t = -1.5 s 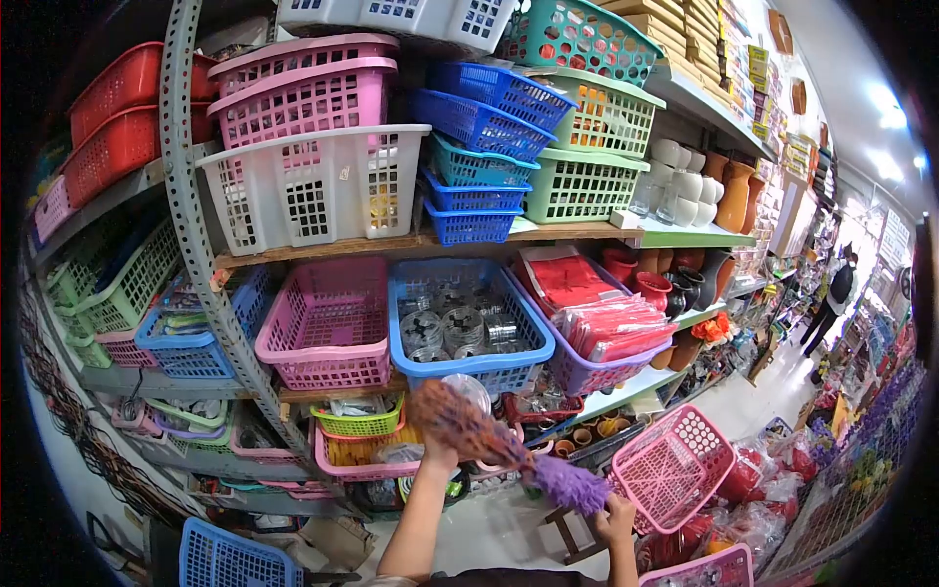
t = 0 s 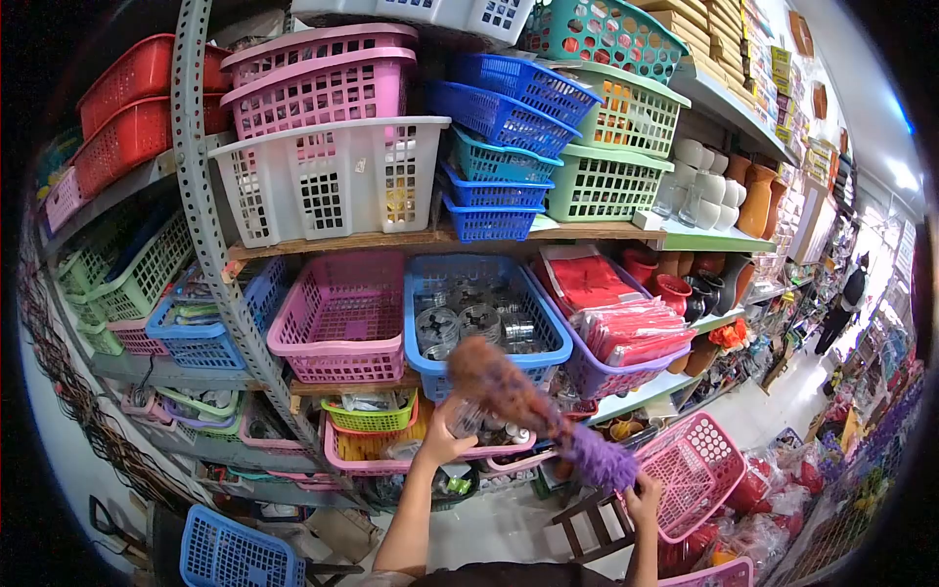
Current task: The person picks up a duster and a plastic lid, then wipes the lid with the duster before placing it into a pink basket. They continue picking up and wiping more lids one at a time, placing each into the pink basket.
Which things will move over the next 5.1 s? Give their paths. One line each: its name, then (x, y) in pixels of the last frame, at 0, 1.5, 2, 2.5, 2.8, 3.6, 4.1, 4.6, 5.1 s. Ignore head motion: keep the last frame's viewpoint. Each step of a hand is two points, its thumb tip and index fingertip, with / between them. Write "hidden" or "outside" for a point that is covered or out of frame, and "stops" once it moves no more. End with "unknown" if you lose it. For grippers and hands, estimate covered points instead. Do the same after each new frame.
brown and purple duster: (552, 423) (540, 421) (524, 439) (523, 443) (522, 444) (533, 430) (521, 433) (521, 429) (522, 448)
round clear plastic lidded container: (464, 415) (459, 411) (453, 411) hidden hidden (441, 404) (449, 420) (449, 415) (450, 404)
left hand: (472, 441)/(469, 390) (438, 399)/(450, 392) (443, 397)/(462, 393) (444, 395)/(467, 397) (440, 401)/(462, 388) (438, 403)/(458, 402) (436, 399)/(468, 391) (419, 397)/(462, 394) (408, 394)/(461, 383)
right hand: (626, 486)/(629, 478) (612, 488)/(614, 481) (608, 488)/(612, 481) (606, 490)/(610, 486) (609, 492)/(611, 486) (608, 492)/(618, 491) (598, 496)/(602, 488) (597, 495)/(602, 484) (610, 500)/(617, 496)

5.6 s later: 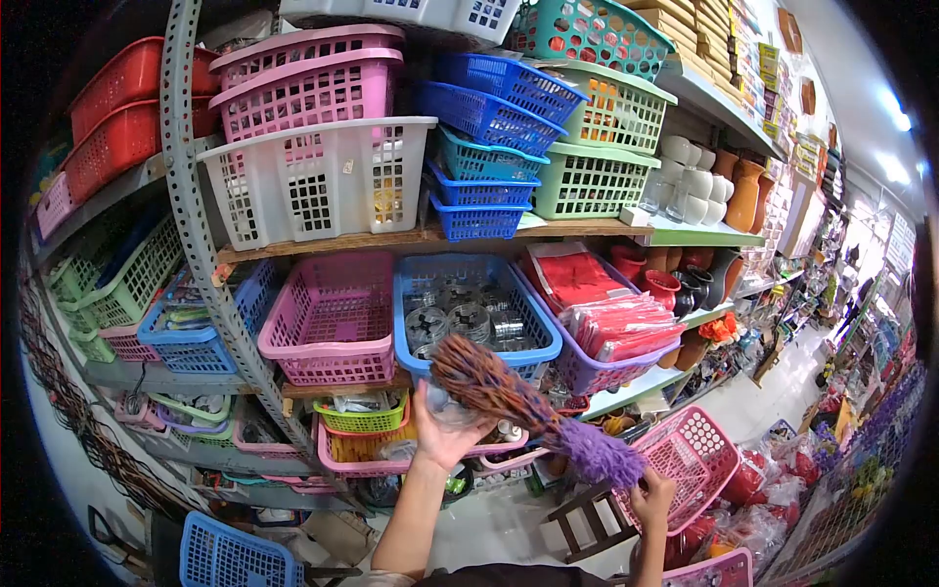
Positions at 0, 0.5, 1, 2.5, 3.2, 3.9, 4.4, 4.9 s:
brown and purple duster: (543, 420) (612, 330) (600, 285) (606, 292) stops
round clear plastic lidded container: (453, 402) (469, 389) (538, 393) (434, 330) (432, 340) hidden hidden hidden
left hand: (420, 381)/(473, 375) (428, 374)/(485, 375) (503, 371)/(556, 385) (443, 356)/(417, 318) (426, 350)/(416, 337) (587, 450)/(591, 435) (705, 544)/(714, 533) outside
right hand: (628, 483)/(633, 477) (667, 408)/(678, 400) (635, 333)/(636, 315) (425, 346)/(439, 335) (444, 352)/(449, 340) (590, 450)/(594, 432) (704, 547)/(719, 534) outside

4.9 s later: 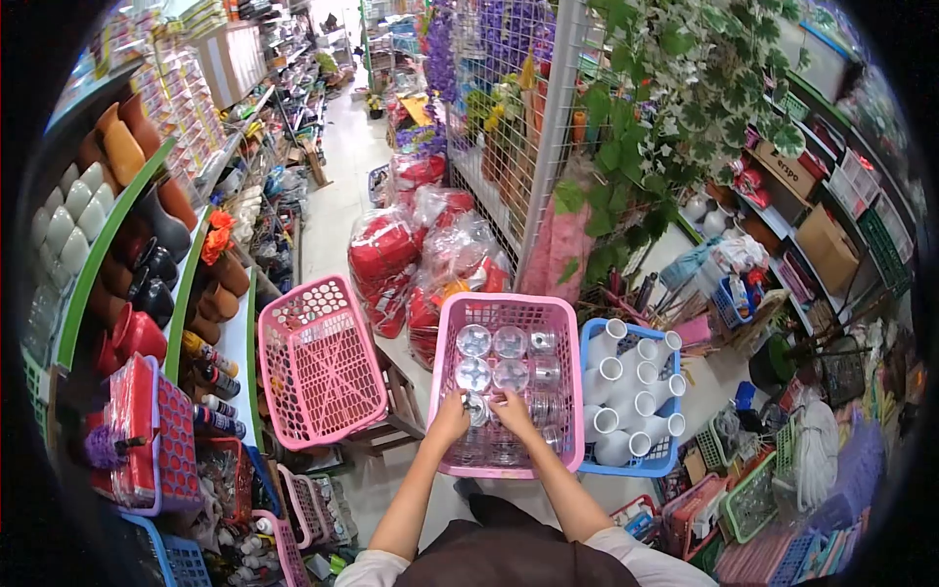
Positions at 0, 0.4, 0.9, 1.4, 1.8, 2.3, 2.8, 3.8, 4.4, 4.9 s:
brown and purple duster: (106, 446) (106, 446) (106, 446) (106, 446) (106, 446) (104, 446) (128, 483) (262, 559) (224, 535) (256, 557)
round clear plastic lidded container: (472, 409) (476, 402) (472, 380) (356, 390) (213, 498) outside outside outside outside outside
left hand: (465, 409)/(465, 390) (471, 408)/(461, 389) (458, 394)/(447, 371) (360, 412)/(344, 368) (200, 527)/(202, 480) outside/(191, 577) outside outside unknown
right hand: (488, 402)/(494, 389) (470, 406)/(481, 400) (488, 383)/(490, 381) (393, 386)/(382, 384) (234, 482)/(239, 487) (124, 471)/(99, 457) (173, 492)/(153, 475) (287, 521)/(259, 514) stops

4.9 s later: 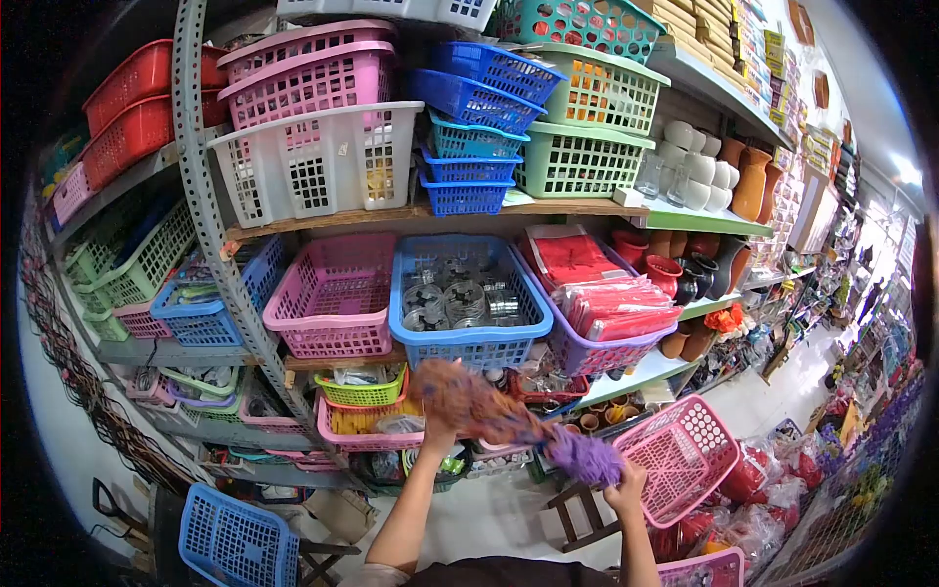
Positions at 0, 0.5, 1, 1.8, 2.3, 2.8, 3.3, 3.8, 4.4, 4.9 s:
brown and purple duster: (528, 427) (537, 406) (536, 385) (525, 391) (537, 386) (516, 415) (520, 412) (519, 432) (522, 427) (593, 340)
round clear plastic lidded container: (458, 398) (461, 409) (465, 414) (436, 392) (450, 384) (447, 383) (444, 382) (441, 381) (460, 386) (484, 389)
left hand: (466, 402)/(452, 368) (477, 425)/(456, 380) (442, 431)/(461, 378) (411, 388)/(450, 369) (415, 381)/(452, 364) (432, 384)/(448, 370) (431, 381)/(459, 372) (408, 379)/(451, 367) (425, 380)/(471, 373) (446, 374)/(499, 375)
right hand: (605, 478)/(609, 454) (612, 466)/(619, 444) (601, 459)/(605, 444) (581, 462)/(584, 448) (583, 469)/(586, 457) (585, 475)/(589, 463) (585, 475)/(586, 460) (598, 481)/(599, 458) (601, 479)/(603, 458) (647, 422)/(656, 402)

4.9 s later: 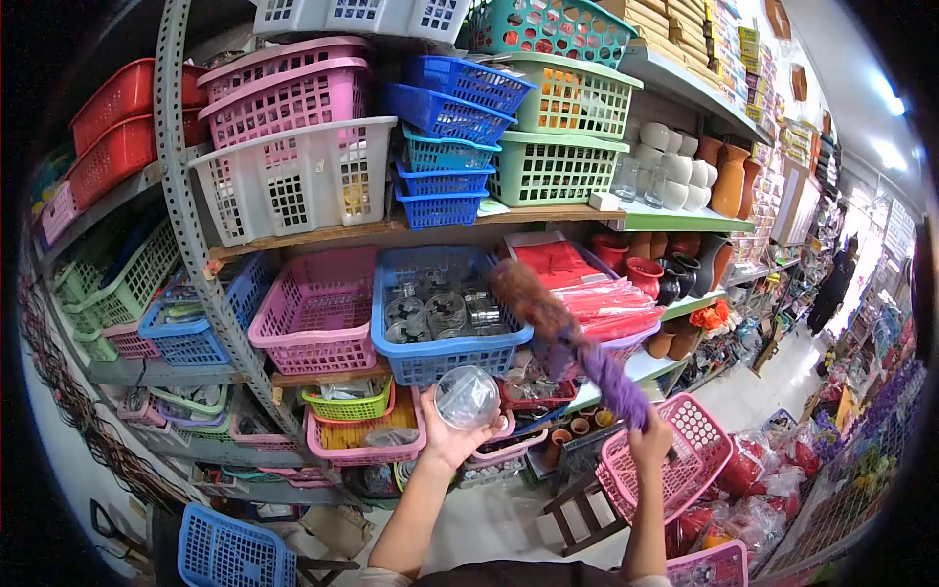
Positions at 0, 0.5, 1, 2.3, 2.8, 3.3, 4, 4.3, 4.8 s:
brown and purple duster: (575, 345) (572, 277) (580, 286) stops
round clear plastic lidded container: (467, 398) (491, 393) (486, 376) (452, 315) hidden hidden hidden hidden hidden
left hand: (428, 385)/(481, 384) (454, 379)/(507, 383) (464, 365)/(495, 365) (453, 333)/(446, 319) (453, 323)/(456, 316) (549, 421)/(553, 412) (699, 556)/(708, 552) outside/(702, 580) (704, 571)/(700, 572)
right hand: (633, 423)/(642, 402) (597, 307)/(596, 294) (496, 346)/(498, 326) (462, 322)/(472, 318) (466, 329)/(469, 322) (555, 422)/(561, 405) (694, 562)/(707, 554) outside (700, 578)/(707, 580)

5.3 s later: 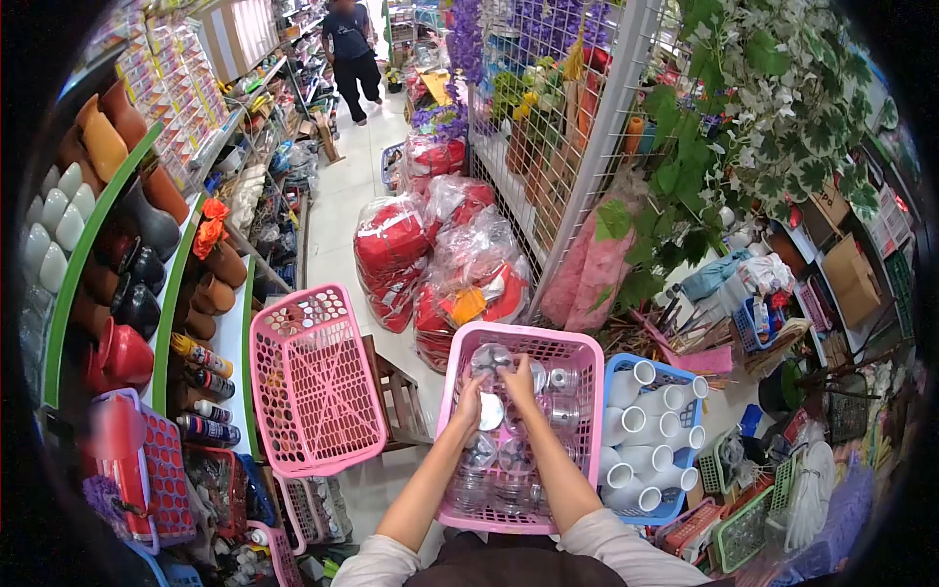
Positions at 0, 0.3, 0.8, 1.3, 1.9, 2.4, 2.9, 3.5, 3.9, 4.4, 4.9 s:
brown and purple duster: (106, 495) (106, 495) (106, 495) (106, 495) (102, 497) (150, 545) outside (222, 575) outside (214, 564) (245, 582)
round clear plastic lidded container: (491, 364) (490, 359) (269, 465) outside outside outside outside outside outside outside hidden
left hand: (482, 375)/(472, 361) (474, 381)/(457, 354) (270, 501)/(243, 453) outside unknown
right hand: (497, 368)/(511, 357) (517, 355)/(519, 356) (297, 445)/(289, 420) outside/(206, 586) (129, 519)/(107, 508) (227, 561)/(202, 550) (295, 577)/(273, 571) (294, 566)/(273, 556) (302, 566)/(278, 562) (295, 561)/(272, 551) (302, 563)/(280, 555)

